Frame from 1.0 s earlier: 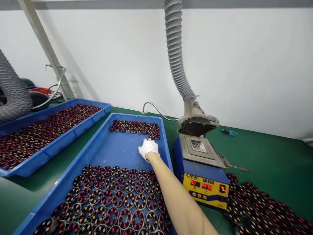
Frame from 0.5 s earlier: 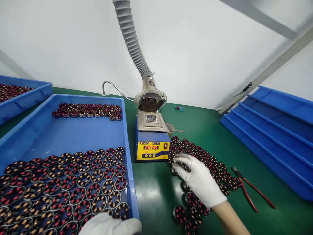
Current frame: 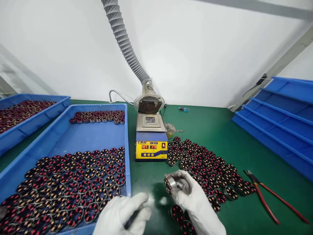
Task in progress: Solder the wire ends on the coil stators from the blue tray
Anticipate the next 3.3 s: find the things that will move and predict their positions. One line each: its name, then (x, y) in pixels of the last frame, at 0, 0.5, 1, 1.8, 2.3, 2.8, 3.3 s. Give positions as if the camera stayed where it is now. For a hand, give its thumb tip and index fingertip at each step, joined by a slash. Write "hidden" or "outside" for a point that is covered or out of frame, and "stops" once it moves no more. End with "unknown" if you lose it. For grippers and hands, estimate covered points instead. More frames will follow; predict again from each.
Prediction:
coil stator: (171, 183) (166, 210) (163, 215) (165, 215) (160, 211) (162, 211) (157, 210)
left hand: (151, 210)/(149, 193) (162, 213)/(163, 199) (169, 221)/(162, 201) (159, 223)/(159, 207) (166, 223)/(160, 201) (156, 221)/(158, 191) (157, 205)/(161, 197)
right hand: (167, 185)/(168, 175) (171, 206)/(162, 187) (172, 219)/(165, 195) (179, 200)/(184, 208) (161, 209)/(158, 189) (174, 206)/(158, 197) (169, 220)/(155, 194)

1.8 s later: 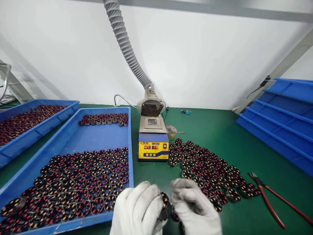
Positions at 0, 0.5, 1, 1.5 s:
coil stator: (164, 205) (160, 201) (161, 201) (157, 199)
left hand: (158, 211)/(159, 198) (164, 210)/(160, 192) (156, 211)/(158, 183) (157, 195)/(160, 188)
right hand: (177, 192)/(181, 199) (161, 199)/(158, 183) (172, 195)/(158, 188) (166, 206)/(155, 186)

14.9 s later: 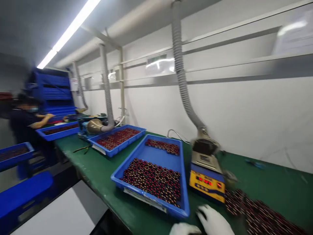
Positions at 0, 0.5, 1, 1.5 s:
pile of coil stators: (259, 215) outside outside outside
right hand: (196, 207)/(197, 209) (252, 221)/(253, 221) outside outside

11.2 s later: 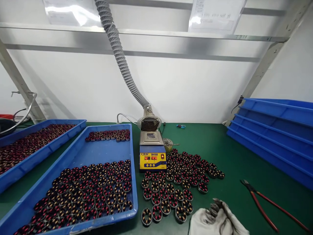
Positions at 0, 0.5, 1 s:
right hand: (221, 212)/(221, 204) (219, 214)/(221, 205) (218, 204)/(218, 203)

